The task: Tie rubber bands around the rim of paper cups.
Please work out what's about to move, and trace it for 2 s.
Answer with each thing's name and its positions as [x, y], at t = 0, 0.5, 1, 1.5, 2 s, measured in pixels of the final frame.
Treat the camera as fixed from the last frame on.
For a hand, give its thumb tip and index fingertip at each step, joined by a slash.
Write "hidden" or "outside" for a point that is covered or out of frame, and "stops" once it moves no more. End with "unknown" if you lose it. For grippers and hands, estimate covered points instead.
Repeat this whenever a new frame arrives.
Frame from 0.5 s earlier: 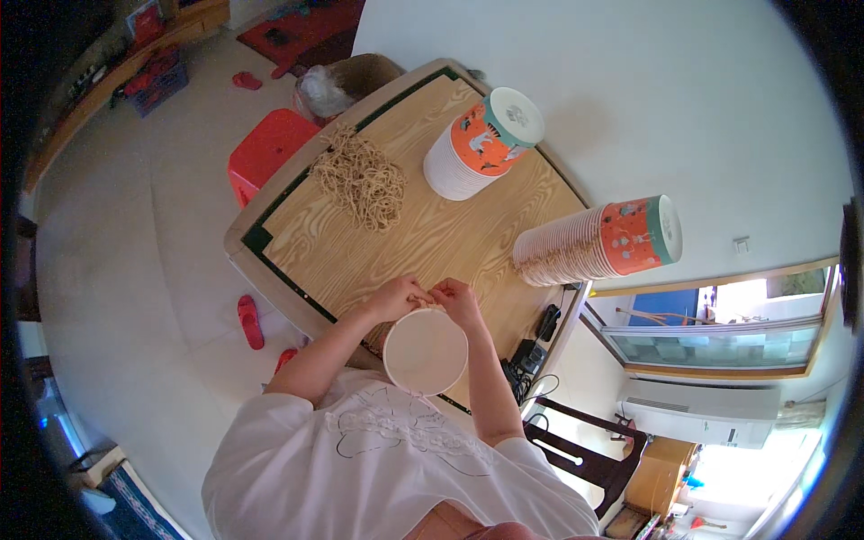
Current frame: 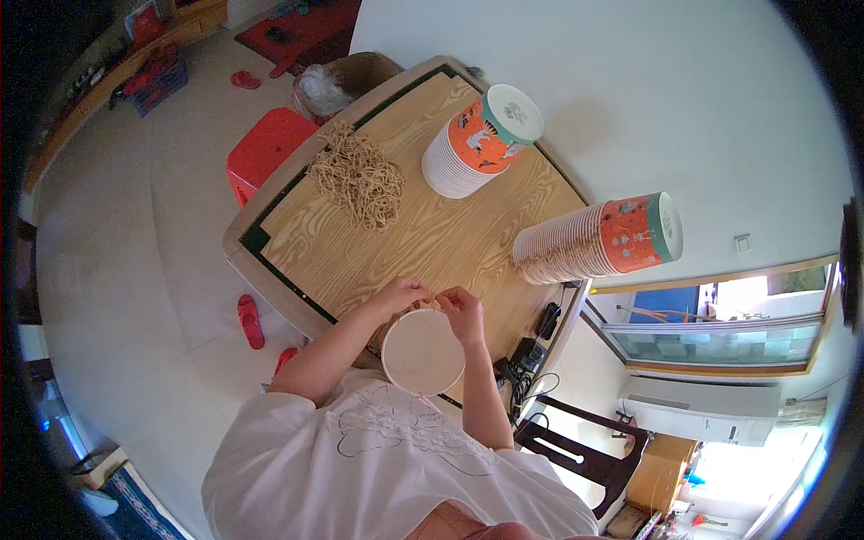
left hand: [430, 295]/[429, 298] [430, 290]/[428, 295] [428, 295]/[428, 296] [429, 298]/[428, 292] [416, 288]/[412, 285]

